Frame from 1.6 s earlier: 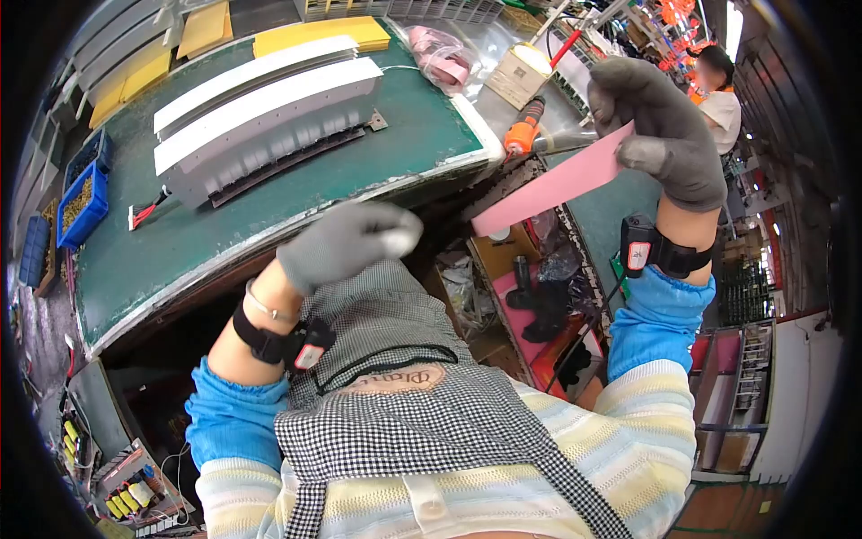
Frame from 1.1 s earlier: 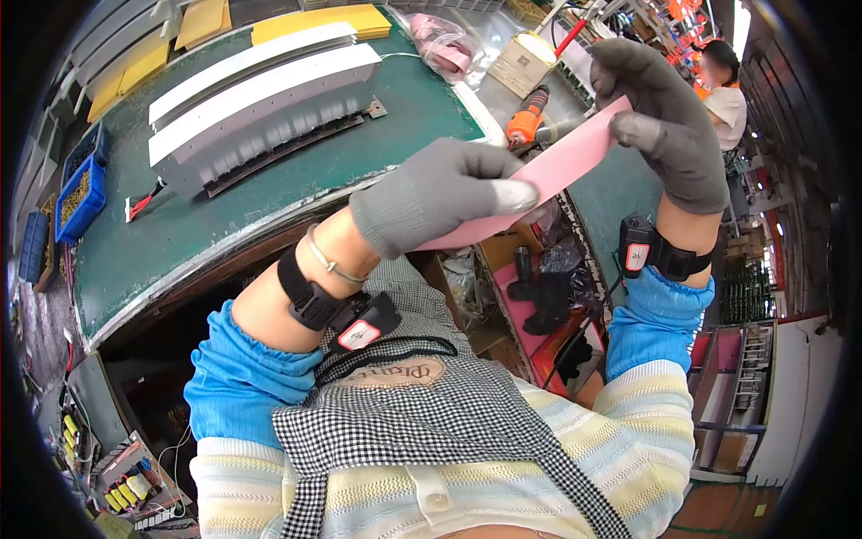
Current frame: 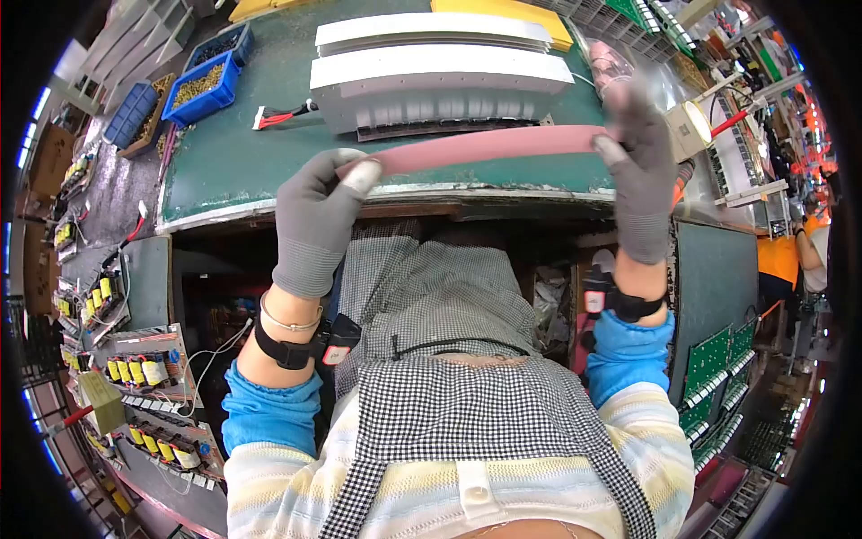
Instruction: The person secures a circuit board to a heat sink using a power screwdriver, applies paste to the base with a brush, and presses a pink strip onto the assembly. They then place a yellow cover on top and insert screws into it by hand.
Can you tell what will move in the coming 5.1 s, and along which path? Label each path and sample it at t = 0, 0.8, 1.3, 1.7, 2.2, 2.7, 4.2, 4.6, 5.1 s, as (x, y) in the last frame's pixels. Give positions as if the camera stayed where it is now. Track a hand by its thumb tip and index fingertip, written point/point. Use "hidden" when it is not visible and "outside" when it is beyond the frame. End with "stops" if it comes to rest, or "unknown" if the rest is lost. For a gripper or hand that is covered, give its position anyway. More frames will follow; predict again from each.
pink strip: (485, 144) (452, 84) (445, 84) (443, 85) (437, 88) (406, 87) (448, 87) stops
left hand: (374, 166)/(373, 163) (370, 89)/(344, 98) (360, 86)/(305, 84) (364, 86)/(307, 77) (363, 86)/(305, 77) (363, 86)/(311, 72) (355, 89)/(308, 63) (363, 96)/(294, 56) (296, 78)/(248, 49)
right hand: (602, 140)/(624, 96) (552, 89)/(593, 71) (547, 87)/(585, 71) (550, 87)/(586, 68) (553, 82)/(586, 63) (403, 91)/(480, 23) (529, 76)/(582, 48) (631, 115)/(642, 102) (635, 111)/(644, 110)

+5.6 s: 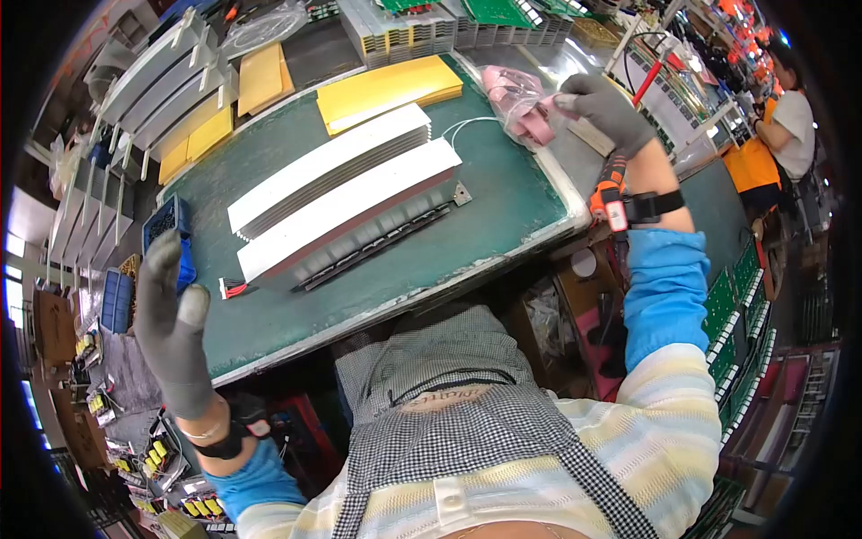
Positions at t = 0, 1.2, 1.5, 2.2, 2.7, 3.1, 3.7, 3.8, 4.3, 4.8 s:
pink strip: (535, 110) (276, 129) (287, 136) (307, 158) (311, 160) (317, 156) (320, 152) (320, 152) (311, 154) (311, 151)
left hand: (200, 293)/(178, 244) (215, 173)/(219, 176) (223, 175)/(229, 165) (247, 187)/(254, 178) (238, 194)/(257, 183) (246, 189)/(258, 182) (229, 192)/(242, 187) (224, 201)/(233, 187) (249, 222)/(243, 191) (248, 219)/(248, 196)
right hand: (557, 100)/(561, 101) (354, 79)/(343, 72) (365, 86)/(354, 85) (385, 99)/(372, 112) (377, 104)/(374, 110) (383, 107)/(380, 114) (404, 95)/(376, 98) (417, 88)/(375, 73) (397, 145)/(353, 92) (393, 148)/(364, 88)

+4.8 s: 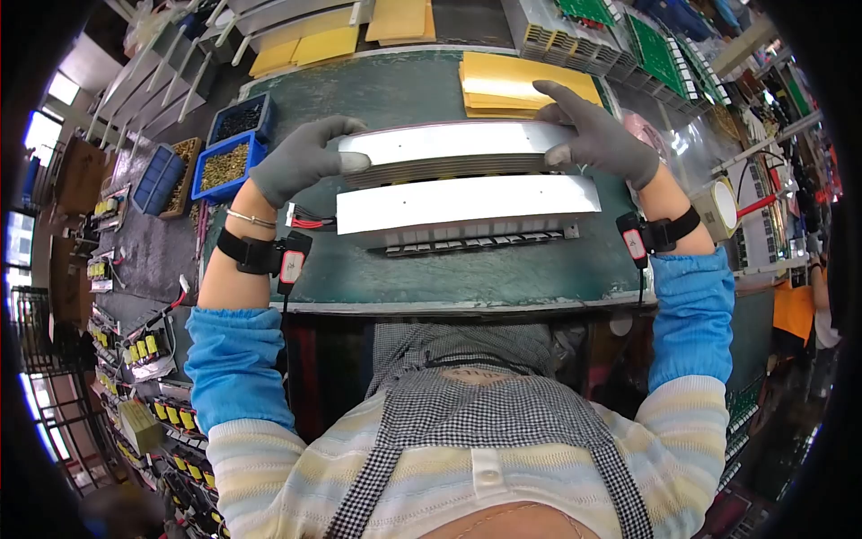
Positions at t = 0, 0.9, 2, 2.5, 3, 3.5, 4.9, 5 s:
right hand: (548, 164)/(539, 87) (550, 164)/(537, 92) (420, 165)/(382, 99) (554, 162)/(540, 91) (561, 159)/(547, 89) (562, 157)/(547, 90) (433, 163)/(389, 98) (482, 158)/(440, 91)

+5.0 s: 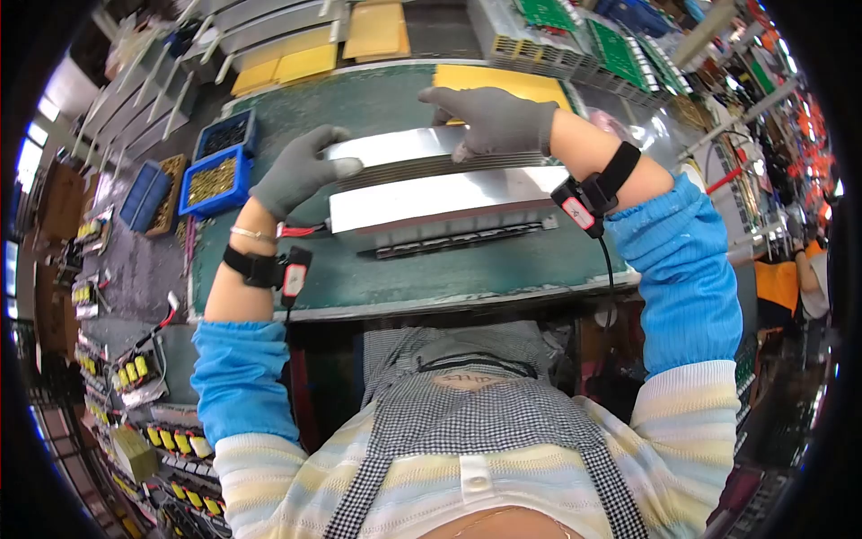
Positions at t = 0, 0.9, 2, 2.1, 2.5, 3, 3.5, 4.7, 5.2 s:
yellow cover sheet: (502, 81) (502, 81) (504, 90) (507, 90) (527, 36) (467, 143) (466, 165) (469, 164) (442, 164)
left hand: (360, 169)/(352, 140) (274, 201)/(267, 187) (259, 246)/(260, 231) (256, 246)/(258, 232) (281, 178)/(284, 157) (362, 165)/(348, 175) (345, 179)/(327, 171) (353, 175)/(335, 151) (310, 157)/(288, 137)
right hand: (463, 156)/(422, 97) (565, 124)/(536, 69) (566, 116)/(556, 109) (576, 96)/(566, 89) (646, 74)/(637, 52) (577, 90)/(574, 63) (542, 130)/(545, 101) (553, 140)/(549, 126) (576, 137)/(570, 120)

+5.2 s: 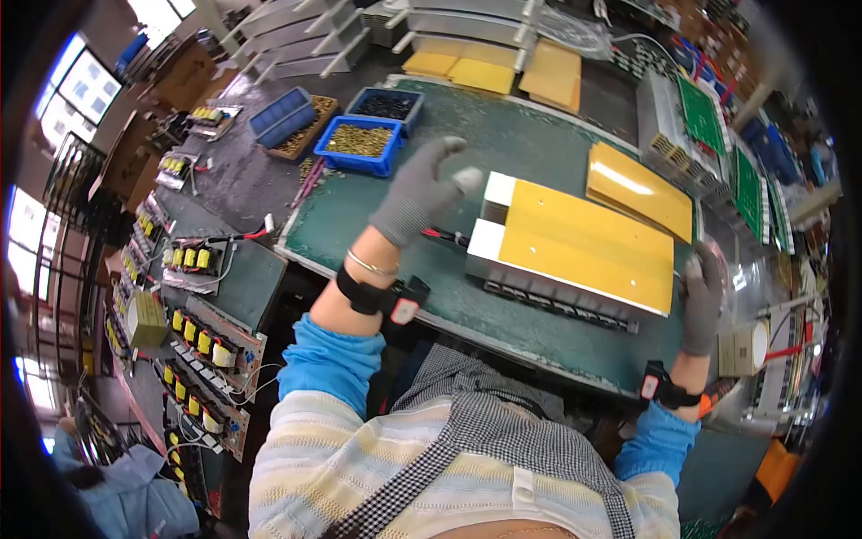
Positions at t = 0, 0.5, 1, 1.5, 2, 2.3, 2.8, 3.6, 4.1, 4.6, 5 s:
handful of black screws: hidden hidden hidden (384, 90) (479, 194) (502, 238) (451, 208) (455, 197) (483, 194) hidden hidden
black screw: hidden hidden hidden hidden hidden hidden (559, 202) (541, 191) (541, 195) stops
black screw: hidden hidden hidden hidden hidden hidden hidden hidden hidden (619, 202) (640, 232)
left hand: (476, 176)/(460, 145) (407, 117)/(406, 104) (396, 103)/(397, 98) (389, 79)/(396, 77) (471, 166)/(488, 178) (511, 214)/(524, 229) (450, 188)/(466, 174) (449, 171)/(466, 171) (483, 166)/(493, 185) (464, 165)/(494, 169) (446, 168)/(466, 166)
right hand: (690, 264)/(691, 246) (713, 289)/(716, 266) (719, 298)/(722, 275) (717, 302)/(720, 277) (577, 239)/(582, 191) (529, 247)/(532, 209) (565, 196)/(567, 171) (538, 199)/(546, 176) (504, 201)/(503, 163) (627, 206)/(632, 180) (646, 229)/(649, 212)

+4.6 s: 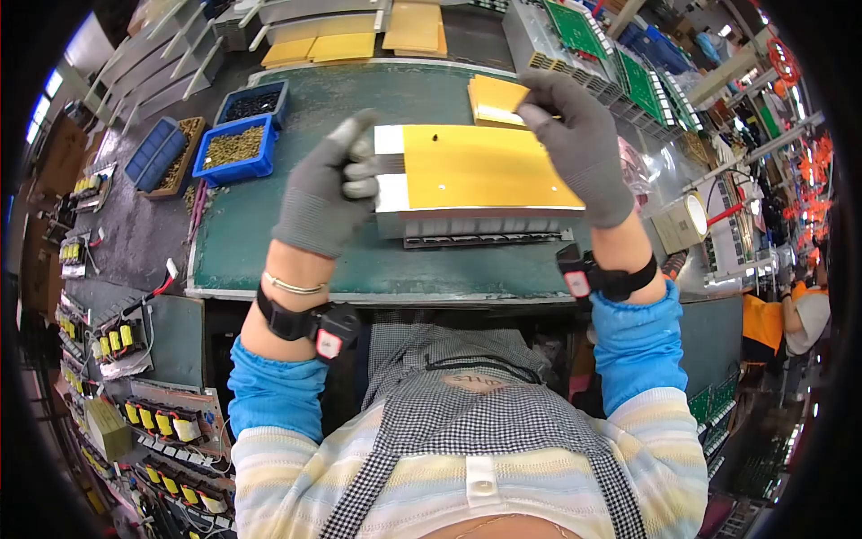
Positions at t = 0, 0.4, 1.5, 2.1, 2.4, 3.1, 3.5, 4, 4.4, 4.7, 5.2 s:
handful of black screws: hidden hidden (409, 131) (386, 167) (389, 162) (371, 153) hidden hidden hidden hidden hidden
black screw: (517, 112) (544, 142) hidden hidden hidden hidden hidden hidden (537, 139) stops
black screw: hidden hidden hidden hidden hidden (377, 147) (396, 132) (420, 114) (460, 163) (442, 174) (440, 181)
left hand: (346, 122)/(378, 118) (327, 134)/(347, 126) (399, 111)/(420, 128) (377, 150)/(396, 134) (368, 152)/(396, 143) (355, 122)/(390, 153) (306, 114)/(341, 149) (280, 79)/(296, 87) (311, 87)/(274, 45) (386, 249)/(353, 115) (393, 233)/(357, 114)
right hand: (528, 111)/(525, 86) (549, 136)/(548, 120) (442, 143)/(430, 102) (465, 128)/(468, 89) (454, 144)/(449, 105) (394, 147)/(386, 111) (328, 142)/(321, 114) (432, 113)/(432, 82) (472, 158)/(467, 135) (454, 168)/(445, 145) (450, 174)/(444, 153)

